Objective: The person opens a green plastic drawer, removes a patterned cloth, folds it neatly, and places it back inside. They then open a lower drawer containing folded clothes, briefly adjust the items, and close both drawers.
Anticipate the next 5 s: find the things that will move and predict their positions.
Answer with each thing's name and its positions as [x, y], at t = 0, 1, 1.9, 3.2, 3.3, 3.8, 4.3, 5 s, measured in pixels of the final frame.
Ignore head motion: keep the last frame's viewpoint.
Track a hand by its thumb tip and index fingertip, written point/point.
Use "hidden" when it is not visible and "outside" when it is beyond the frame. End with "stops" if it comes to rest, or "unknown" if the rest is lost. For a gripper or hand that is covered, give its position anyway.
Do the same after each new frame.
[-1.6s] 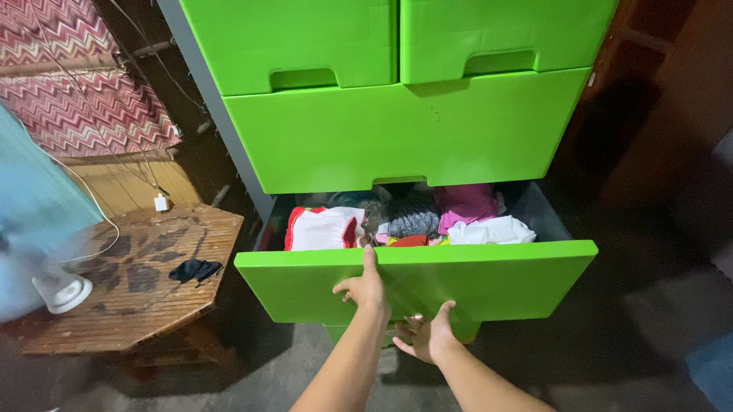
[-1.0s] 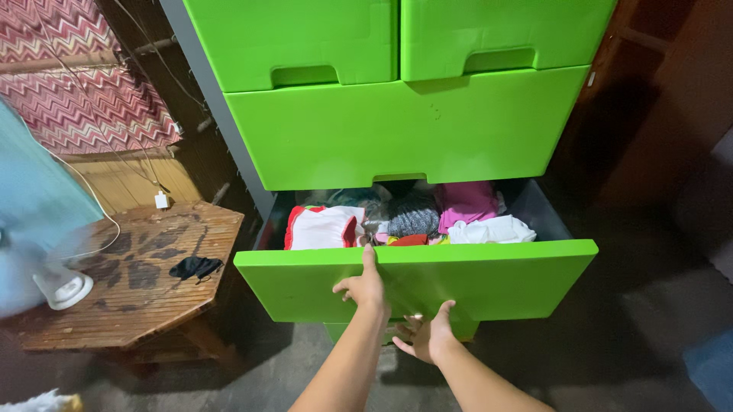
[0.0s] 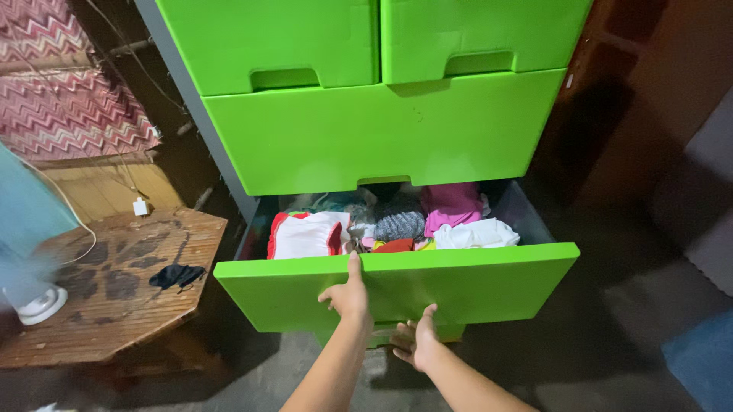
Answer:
left hand: [356, 255]/[319, 302] [358, 263]/[319, 301] [357, 271]/[320, 283] [367, 244]/[361, 238] [358, 234]/[347, 227] [366, 230]/[353, 223] [365, 233]/[355, 223] [365, 237]/[346, 227]
right hand: [435, 305]/[405, 323] [407, 272]/[409, 255] [402, 284]/[399, 264] [401, 286]/[399, 268] stops

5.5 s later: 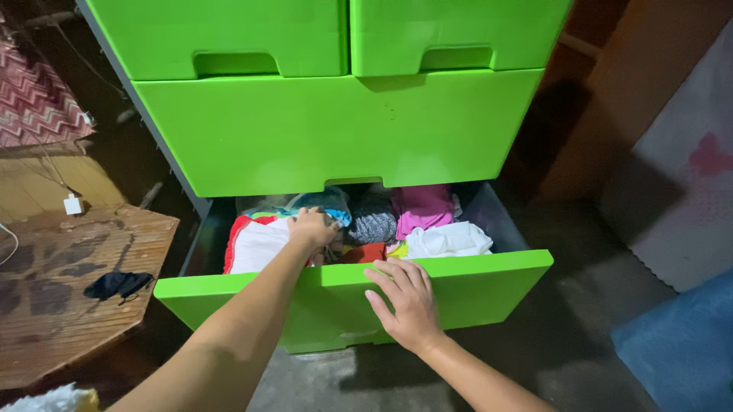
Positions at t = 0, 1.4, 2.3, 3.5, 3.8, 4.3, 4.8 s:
blue and white tie-dye cloth: [321, 208] [315, 207] [313, 211] [370, 201] [390, 212] [391, 215] [392, 201]
left hand: [338, 226]/[326, 226] [328, 237]/[335, 225] [315, 264]/[323, 231] [310, 256]/[302, 234] [308, 258]/[303, 237] [349, 243]/[325, 213] [388, 249]/[368, 245]
right hand: [369, 294]/[368, 271] [336, 233]/[342, 217] [365, 215]/[361, 201] [434, 141]/[424, 135] [432, 151]/[422, 144] [429, 159]/[421, 152] [433, 139]/[423, 131]

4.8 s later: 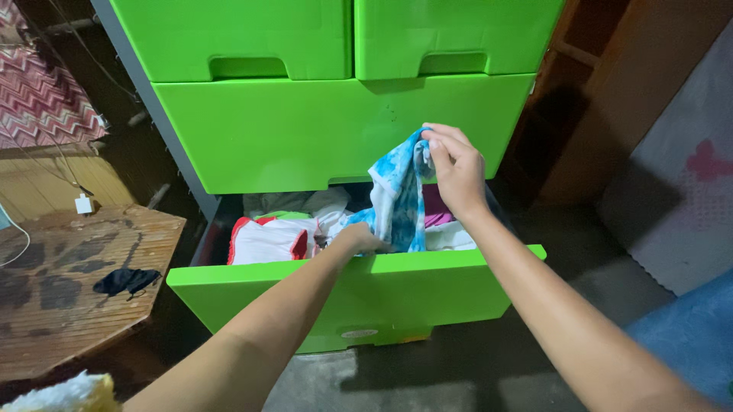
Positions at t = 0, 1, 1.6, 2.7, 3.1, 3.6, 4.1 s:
blue and white tie-dye cloth: [396, 200] [375, 182] [378, 186] [382, 223] [385, 226] [384, 219] [386, 225]
left hand: [391, 250]/[371, 247] [300, 119]/[296, 135] [300, 117]/[300, 146] [320, 196]/[325, 201] [324, 204]/[324, 209] [327, 202]/[329, 203] [312, 214]/[313, 213]
right hand: [435, 142]/[425, 134] [464, 156]/[470, 144] [439, 170]/[451, 156] [439, 206]/[443, 190] [448, 203]/[444, 195] [464, 195]/[454, 194] [472, 195]/[460, 195]

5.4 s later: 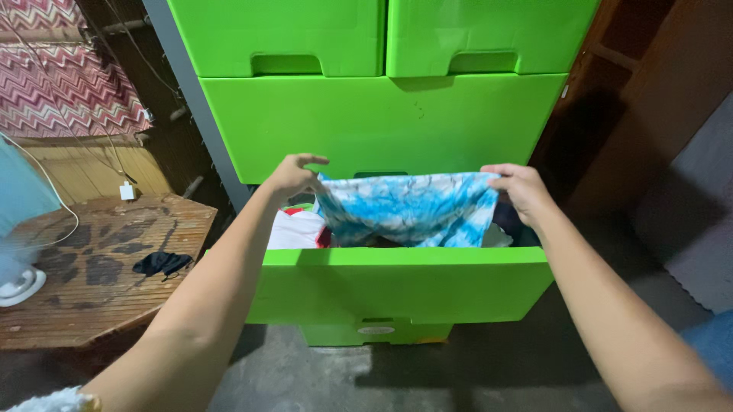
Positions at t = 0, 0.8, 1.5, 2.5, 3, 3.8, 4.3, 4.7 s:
blue and white tie-dye cloth: [407, 207] [413, 179] [399, 187] [393, 203] [397, 212] [393, 187] [391, 177] [386, 185]
left hand: [320, 188]/[329, 161] [319, 151]/[311, 140] [306, 156]/[300, 145] [359, 153]/[357, 158] [395, 152]/[389, 167] [390, 163]/[375, 145] [364, 155]/[342, 126] [364, 146]/[351, 113]
right hand: [489, 181]/[482, 171] [506, 137]/[507, 120] [503, 155]/[503, 148] [441, 152]/[433, 152] [401, 153]/[400, 166] [411, 142]/[402, 139] [439, 132]/[429, 126] [440, 146]/[436, 132]

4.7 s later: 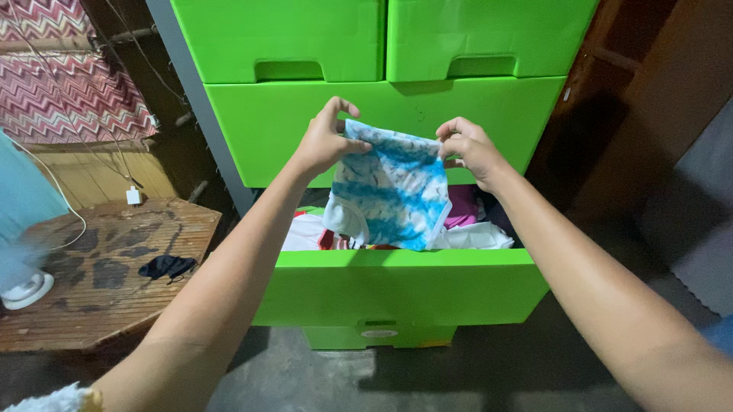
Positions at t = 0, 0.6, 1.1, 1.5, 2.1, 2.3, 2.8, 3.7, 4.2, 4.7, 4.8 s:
blue and white tie-dye cloth: [389, 187] [394, 189] [406, 186] [399, 184] [358, 203] [370, 198] [380, 208] [375, 204] [378, 206] [388, 216] [388, 220]
left hand: [368, 148]/[355, 117] [384, 144]/[375, 112] [339, 130]/[328, 134] [362, 185]/[409, 177] [323, 196]/[365, 173] [328, 195]/[368, 170] [330, 199]/[384, 176] [315, 202]/[368, 174] [304, 208]/[364, 178] [338, 192]/[368, 209] [356, 206]/[369, 214]
right hand: [442, 149]/[439, 135] [399, 147]/[408, 142] [387, 138]/[394, 133] [381, 134]/[390, 127] [347, 200]/[355, 190] [353, 174]/[360, 170] [368, 181]/[377, 172] [417, 195]/[397, 213] [412, 208]/[408, 213] [419, 206]/[416, 208] [418, 210]/[415, 218]

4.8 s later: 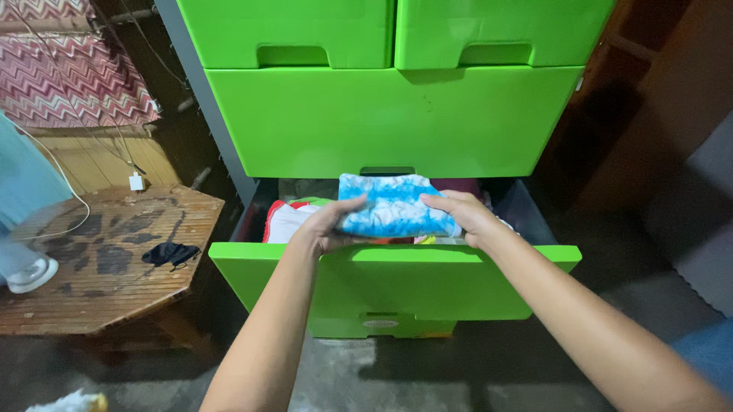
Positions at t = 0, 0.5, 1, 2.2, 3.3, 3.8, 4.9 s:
blue and white tie-dye cloth: [393, 207] [391, 214] [393, 212] [393, 209] [351, 209] [346, 209] [330, 208]
left hand: [360, 193]/[373, 201] [365, 204]/[371, 213] [367, 207]/[376, 211] [367, 185]/[375, 198] [328, 192]/[328, 188] [312, 194]/[303, 197] [289, 201]/[277, 191]
right hand: [425, 198]/[420, 207] [425, 210]/[417, 218] [435, 211]/[423, 212] [430, 232]/[440, 218] [432, 230]/[440, 221] stops

